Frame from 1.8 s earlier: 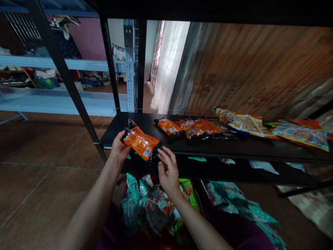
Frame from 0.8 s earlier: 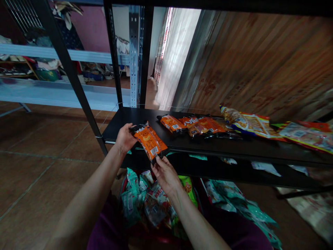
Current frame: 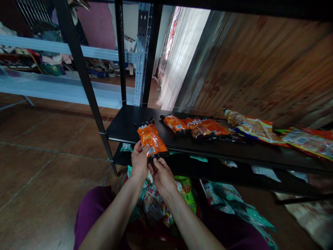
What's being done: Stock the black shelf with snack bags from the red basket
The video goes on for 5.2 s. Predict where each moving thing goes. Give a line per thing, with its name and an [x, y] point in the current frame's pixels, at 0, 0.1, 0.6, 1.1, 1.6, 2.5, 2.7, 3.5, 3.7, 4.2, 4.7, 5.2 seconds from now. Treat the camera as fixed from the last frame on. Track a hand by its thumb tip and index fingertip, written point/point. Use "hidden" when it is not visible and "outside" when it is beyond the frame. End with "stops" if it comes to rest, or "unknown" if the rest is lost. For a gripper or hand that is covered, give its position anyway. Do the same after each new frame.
orange and black snack bag: [151, 139] [150, 140] [154, 149] [152, 145] [151, 151] [151, 143] [154, 140] [157, 145] [157, 143] [154, 142] [147, 130] [142, 133]
left hand: [149, 145]/[145, 139] [148, 144]/[144, 138] [150, 154]/[146, 143] [151, 162]/[149, 163] [155, 166]/[150, 163] [151, 160]/[151, 156] [149, 163]/[150, 149] [147, 164]/[144, 155] [150, 160]/[148, 157] [149, 162]/[145, 153] [134, 130]/[134, 128] [138, 112]/[134, 115]
right hand: [154, 159]/[158, 161] [161, 159]/[163, 159] [163, 129]/[164, 132] [163, 129]/[165, 131] [165, 132]/[166, 134] [159, 145]/[162, 142] [171, 146]/[158, 145] [163, 155]/[162, 148] [163, 152]/[162, 146] [161, 149]/[158, 146] [150, 142]/[151, 133] [148, 146]/[148, 139]

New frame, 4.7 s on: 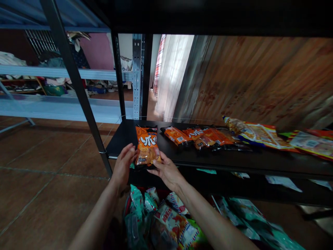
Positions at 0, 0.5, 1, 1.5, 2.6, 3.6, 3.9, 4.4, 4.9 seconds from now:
orange and black snack bag: [148, 147] [142, 150] [144, 154] [145, 148] [138, 123] [133, 118] stops
left hand: [134, 148]/[134, 144] [138, 128]/[133, 131] [145, 129]/[141, 131] [141, 134]/[141, 136] [139, 125]/[135, 122] [131, 120]/[128, 118] stops
right hand: [152, 159]/[152, 149] [150, 165]/[149, 156] [149, 134]/[150, 134] [148, 127]/[150, 130] [139, 126]/[140, 125] unknown

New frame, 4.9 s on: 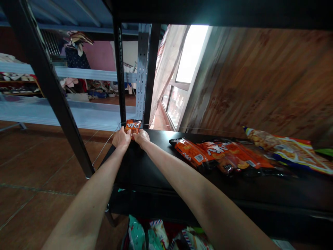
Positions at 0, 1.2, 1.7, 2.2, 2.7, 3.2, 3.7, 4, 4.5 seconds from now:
orange and black snack bag: [191, 153] [191, 153] [190, 152] [180, 154] [196, 192] [197, 228] outside outside [189, 243]
left hand: [130, 130]/[125, 127] [129, 134]/[126, 131] [178, 159]/[178, 155] [189, 169]/[173, 152] [196, 219]/[178, 186] outside/[196, 245] outside outside outside
right hand: [132, 133]/[136, 133] [132, 136]/[136, 132] [185, 143]/[187, 139] unknown

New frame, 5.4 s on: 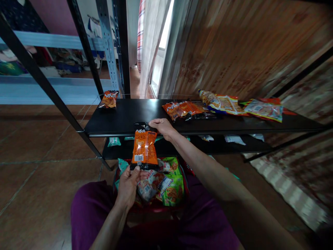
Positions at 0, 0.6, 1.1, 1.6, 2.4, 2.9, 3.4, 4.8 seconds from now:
orange and black snack bag: [145, 147] [144, 144] [145, 143] [144, 127] [144, 145] [142, 142] [142, 142] [145, 144]
left hand: [141, 166]/[139, 167] [140, 162]/[137, 162] [138, 161]/[138, 162] [151, 158]/[157, 151] [130, 131]/[131, 133] [127, 128]/[127, 129] [128, 122]/[127, 124] [133, 150]/[133, 147]
right hand: [147, 123]/[148, 125] [149, 121]/[148, 122] [149, 122]/[150, 122] [146, 135]/[143, 129] [152, 147]/[148, 143] [145, 159]/[151, 159] [146, 160]/[152, 162] [151, 139]/[151, 138]

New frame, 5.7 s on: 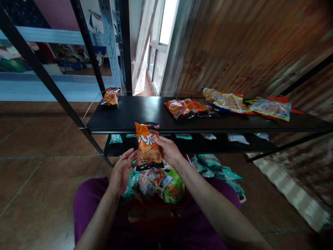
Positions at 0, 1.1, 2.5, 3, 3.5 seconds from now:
orange and black snack bag: [148, 145] [139, 136] [110, 103] stops
left hand: [133, 158]/[135, 150] [132, 131]/[134, 129] [102, 103]/[101, 99] [102, 101]/[101, 100] [104, 98]/[104, 98]
right hand: [153, 139]/[152, 138] [143, 134]/[141, 134] unknown

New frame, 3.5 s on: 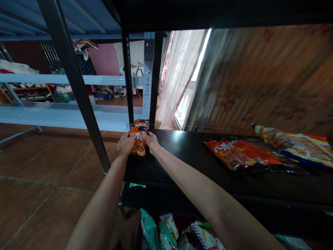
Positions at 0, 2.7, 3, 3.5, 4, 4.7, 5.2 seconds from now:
orange and black snack bag: [226, 151] [226, 151] [226, 151] [224, 153] [211, 151] [199, 165] [195, 166]
orange and black snack bag: [257, 153] [257, 153] [257, 153] [253, 154] [234, 157] [230, 157] [238, 158]
left hand: [133, 134]/[132, 133] [132, 135]/[131, 136] [139, 139]/[136, 134] [247, 177]/[230, 158] [217, 169]/[220, 164] [213, 189]/[202, 174] [204, 195]/[200, 186]
right hand: [142, 132]/[142, 133] [139, 134]/[139, 132] [157, 148]/[158, 139] [261, 158]/[263, 150] [239, 161]/[238, 151] [236, 165]/[235, 153] [235, 166]/[225, 157]

